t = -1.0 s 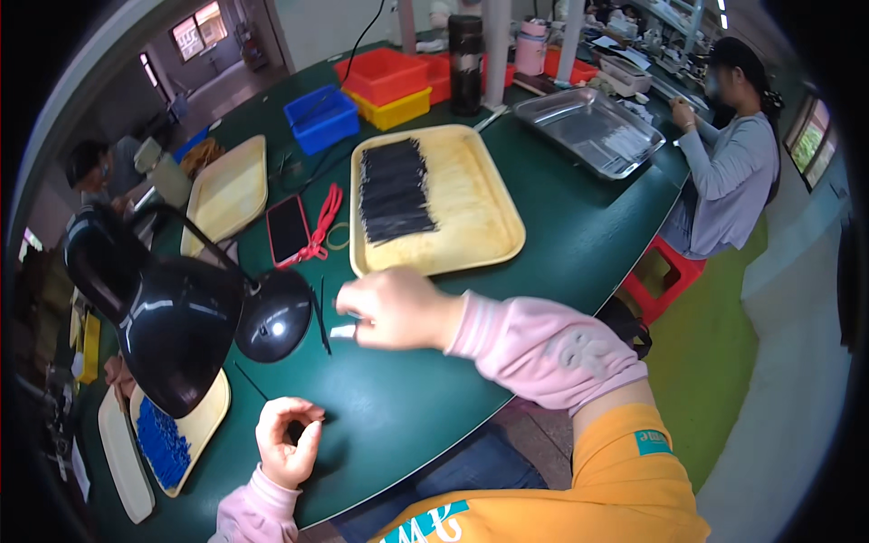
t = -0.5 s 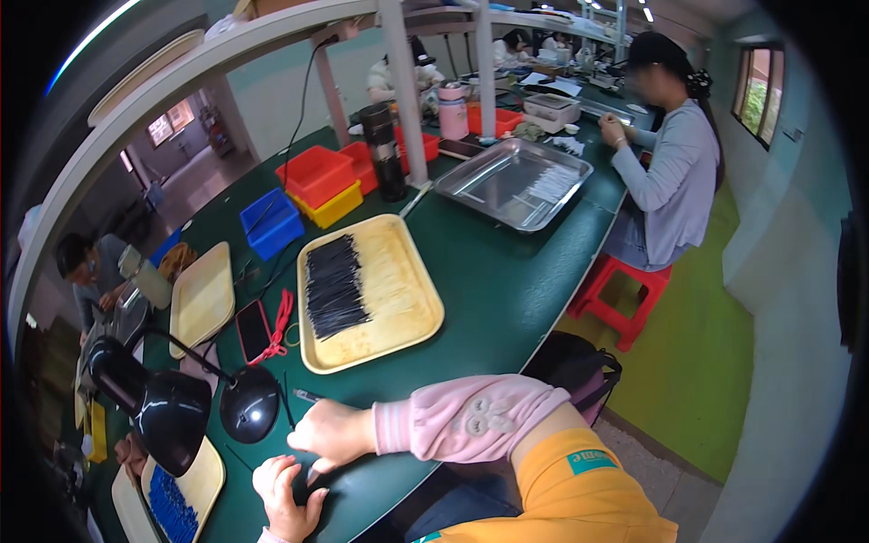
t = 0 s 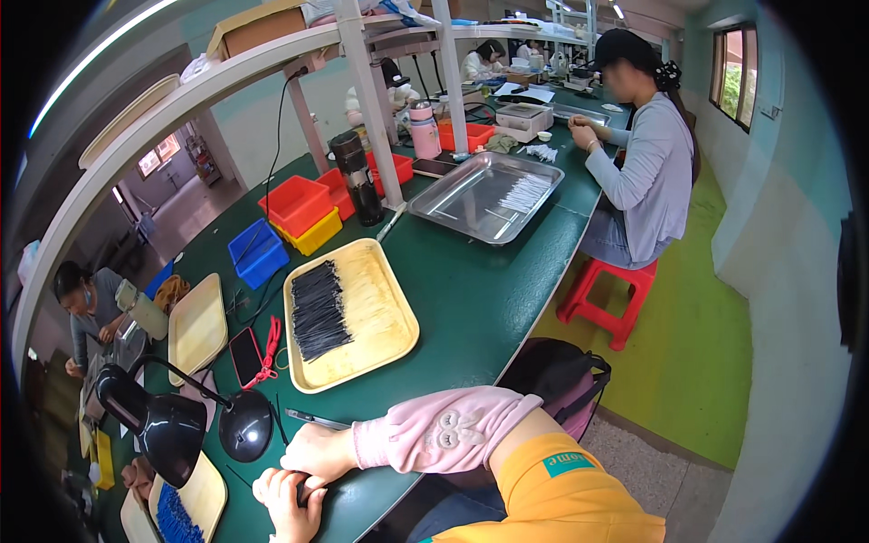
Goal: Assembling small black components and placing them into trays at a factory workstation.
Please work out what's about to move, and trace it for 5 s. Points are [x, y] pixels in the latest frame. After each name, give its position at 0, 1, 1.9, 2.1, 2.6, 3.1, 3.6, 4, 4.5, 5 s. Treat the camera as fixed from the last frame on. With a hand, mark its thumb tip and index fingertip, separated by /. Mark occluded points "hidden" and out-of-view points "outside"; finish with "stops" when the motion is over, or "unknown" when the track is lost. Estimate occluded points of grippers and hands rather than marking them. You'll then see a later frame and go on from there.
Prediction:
black thermos bottle: [360, 187] [365, 186] [403, 284] [453, 439] [462, 519] [527, 518] outside outside outside outside
black thermos lid: [346, 145] [346, 145] [435, 188] [455, 371] outside [330, 452] [294, 449] [297, 451] stops
left hand: [324, 493]/[304, 479] [326, 498]/[300, 476] [312, 481]/[288, 462] [346, 483]/[284, 415] outside/[429, 482] [281, 437]/[344, 425] [264, 439]/[312, 429] stops
right hand: [312, 486]/[305, 466] [358, 185]/[378, 169] [403, 289]/[398, 236] [474, 477]/[424, 395] outside/[421, 500] outside/[477, 466] outside/[495, 501] outside/[478, 532] outside outside

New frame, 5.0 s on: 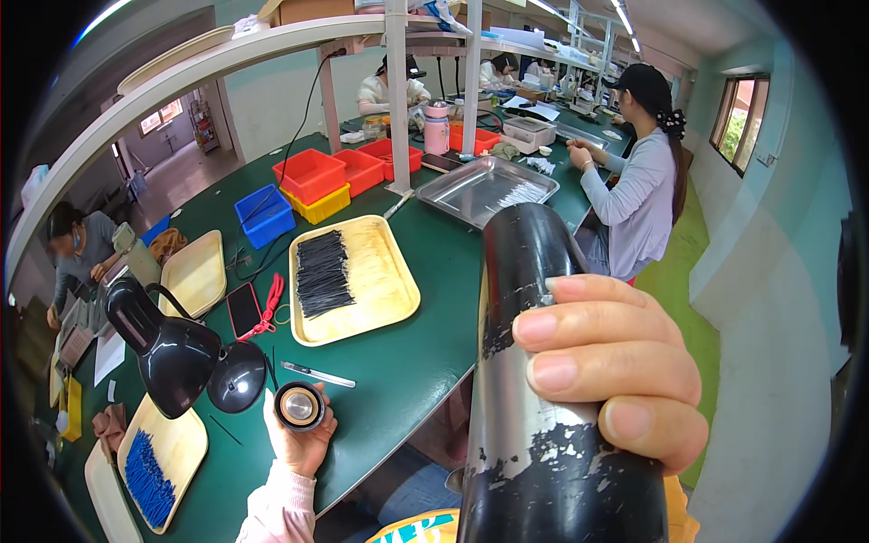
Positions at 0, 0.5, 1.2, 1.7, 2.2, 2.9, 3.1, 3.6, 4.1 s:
black thermos bottle: [550, 387] [550, 386] [567, 386] [578, 385] [599, 390] [608, 386] [607, 383] [612, 388] [616, 393]

